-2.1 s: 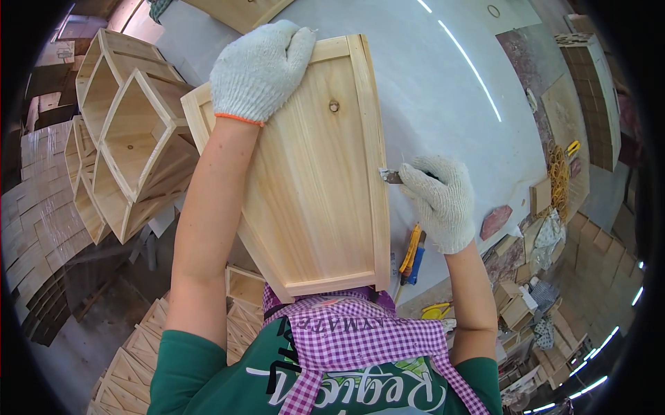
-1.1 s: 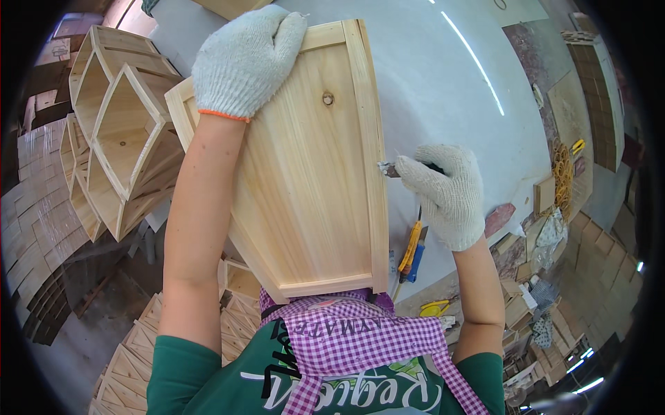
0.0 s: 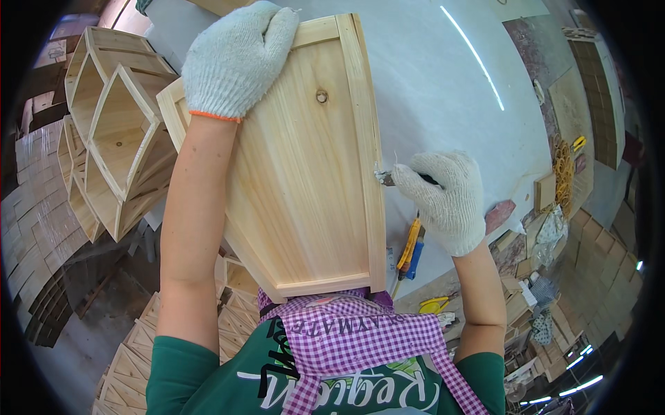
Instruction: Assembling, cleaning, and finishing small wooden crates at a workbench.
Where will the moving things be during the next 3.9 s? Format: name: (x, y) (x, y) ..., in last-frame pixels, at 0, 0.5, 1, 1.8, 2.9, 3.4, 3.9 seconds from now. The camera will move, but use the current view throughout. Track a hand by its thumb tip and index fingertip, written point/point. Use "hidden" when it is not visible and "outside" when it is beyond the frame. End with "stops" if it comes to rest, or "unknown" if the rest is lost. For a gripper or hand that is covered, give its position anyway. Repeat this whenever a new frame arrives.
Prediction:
small metal putty blade: (389, 178) (385, 165) (390, 180) (390, 155) (385, 150) (382, 140) (374, 146)
right hand: (399, 179)/(411, 179) (413, 178)/(400, 162) (406, 193)/(394, 169) (408, 165)/(400, 153) (404, 151)/(402, 150) (397, 146)/(396, 134) (403, 149)/(391, 138)

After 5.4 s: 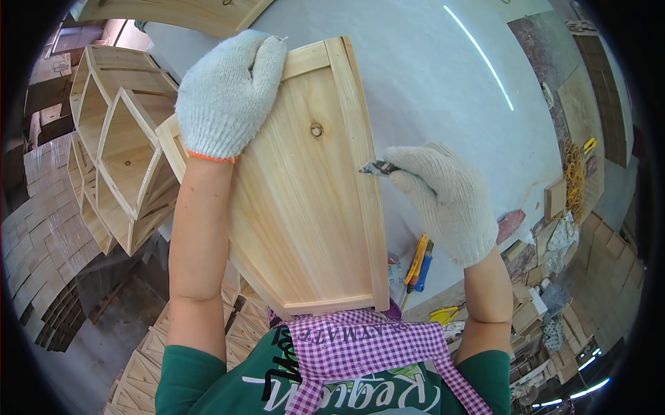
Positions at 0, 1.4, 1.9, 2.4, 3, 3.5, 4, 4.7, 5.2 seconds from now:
small metal putty blade: (379, 168) (379, 165) (376, 152) (389, 159) (373, 172) (380, 171) (392, 169) (388, 185) (393, 149)
right hand: (400, 174)/(395, 151) (400, 164)/(397, 144) (404, 153)/(397, 153) (406, 164)/(401, 163) (393, 168)/(406, 174) (399, 174)/(408, 177) (410, 181)/(405, 162) (410, 192)/(408, 187) (411, 162)/(400, 145)

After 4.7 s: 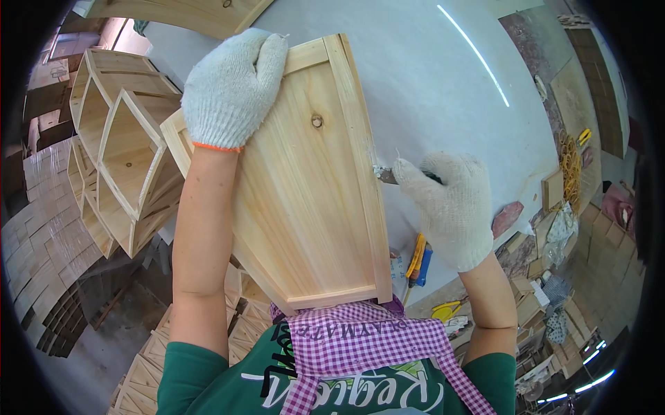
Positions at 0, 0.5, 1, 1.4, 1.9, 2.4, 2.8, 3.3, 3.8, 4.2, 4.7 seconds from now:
small metal putty blade: (388, 174) (391, 139) (386, 126) (383, 155) (385, 248) (380, 163) (379, 158) (379, 161) (381, 159) (375, 165) (369, 165)
left hand: (278, 39)/(266, 37) (278, 38)/(267, 37) (278, 37)/(267, 35) (277, 38)/(266, 34) (276, 32)/(266, 34) (278, 36)/(269, 43) (281, 33)/(270, 35) (281, 36)/(268, 43) (280, 37)/(269, 39) (281, 40)/(270, 44) (284, 42)/(273, 50)
right hand: (410, 180)/(408, 176) (409, 150)/(398, 134) (399, 144)/(383, 134) (390, 162)/(375, 148) (400, 242)/(387, 236) (404, 178)/(389, 159) (405, 171)/(389, 153) (411, 173)/(391, 151) (416, 165)/(392, 145) (412, 179)/(388, 162) (395, 178)/(373, 152)

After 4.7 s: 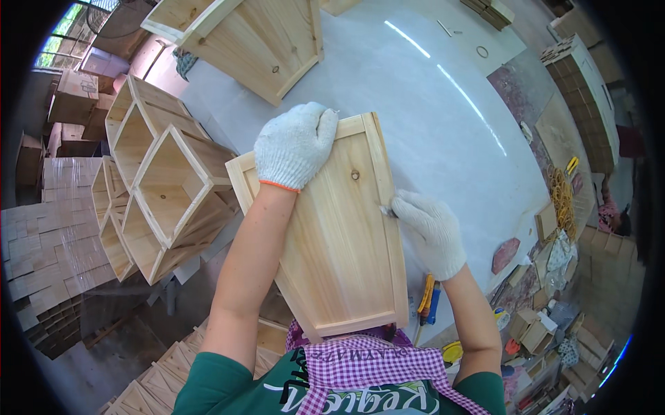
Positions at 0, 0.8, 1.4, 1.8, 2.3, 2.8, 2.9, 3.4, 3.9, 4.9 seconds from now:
tapered wooden crate: (330, 228) (342, 224) (369, 244) (378, 245) stops
small metal putty blade: (390, 212) (464, 288) (491, 330) (493, 317) (489, 307) (479, 284) (476, 276) (465, 257) (467, 253) (469, 249)
left hand: (330, 114)/(319, 119) (360, 99)/(339, 105) (426, 191)/(414, 183) (420, 182)/(420, 176) (417, 185)/(419, 178) (443, 175)/(434, 165) (444, 172)/(436, 163) (444, 171)/(433, 165) stops
right hand: (409, 221)/(393, 201) (462, 298)/(465, 287) (490, 335)/(493, 335) (497, 321)/(497, 321) (500, 330)/(501, 327) (488, 294)/(494, 280) (482, 287)/(489, 271) (472, 268)/(480, 254) (472, 266)/(477, 249) (475, 261)/(477, 245)

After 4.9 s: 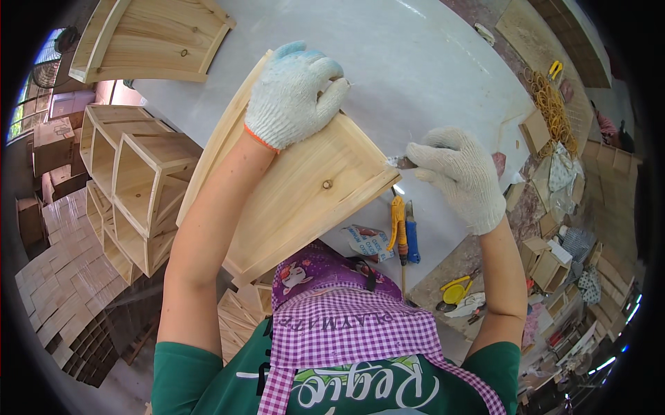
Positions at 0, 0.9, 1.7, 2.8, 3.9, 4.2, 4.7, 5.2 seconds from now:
tapered wooden crate: (285, 176) (282, 176) (280, 180) (289, 182) (266, 163) (265, 162) (263, 158) (282, 168)
small metal putty blade: (402, 162) (399, 179) (399, 181) (387, 185) (400, 146) (403, 150) (394, 145) (371, 129)
left hand: (340, 83)/(332, 81) (344, 81)/(334, 80) (345, 82)/(334, 82) (335, 81)/(331, 80) (360, 101)/(347, 96) (361, 103)/(348, 98) (357, 99)/(347, 95) (351, 90)/(339, 91)
right hand: (416, 175)/(411, 155) (418, 185)/(410, 165) (427, 185)/(415, 169) (401, 198)/(397, 182) (404, 156)/(405, 141) (405, 161)/(406, 145) (399, 152)/(400, 137) (381, 144)/(382, 123)

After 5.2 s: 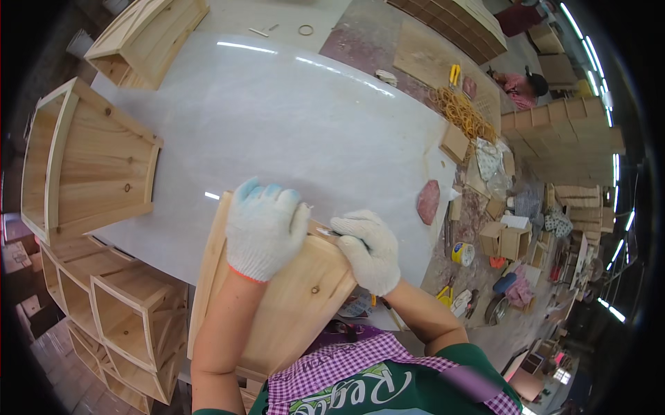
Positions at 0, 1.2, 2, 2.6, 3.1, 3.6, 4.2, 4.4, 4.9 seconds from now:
tapered wooden crate: (272, 290) (266, 290) (265, 291) (266, 290) (267, 289) (268, 289) (264, 300) (265, 302) (260, 307)
small metal putty blade: (328, 231) (364, 261) (366, 260) (371, 264) (350, 248) (347, 256) (365, 247) (350, 246) (393, 248)
left hand: (301, 204)/(291, 208) (297, 199)/(288, 204) (297, 198)/(287, 202) (295, 195)/(286, 199) (294, 193)/(284, 197) (294, 193)/(283, 197) (323, 266)/(318, 243) (343, 287)/(336, 264) (365, 304)/(360, 282)
right hand: (341, 240)/(336, 224) (383, 261)/(371, 252) (385, 260)/(373, 250) (381, 268)/(371, 257) (373, 244)/(360, 237) (372, 250)/(362, 249) (375, 250)/(370, 246) (368, 249)/(363, 242) (404, 253)/(397, 248)

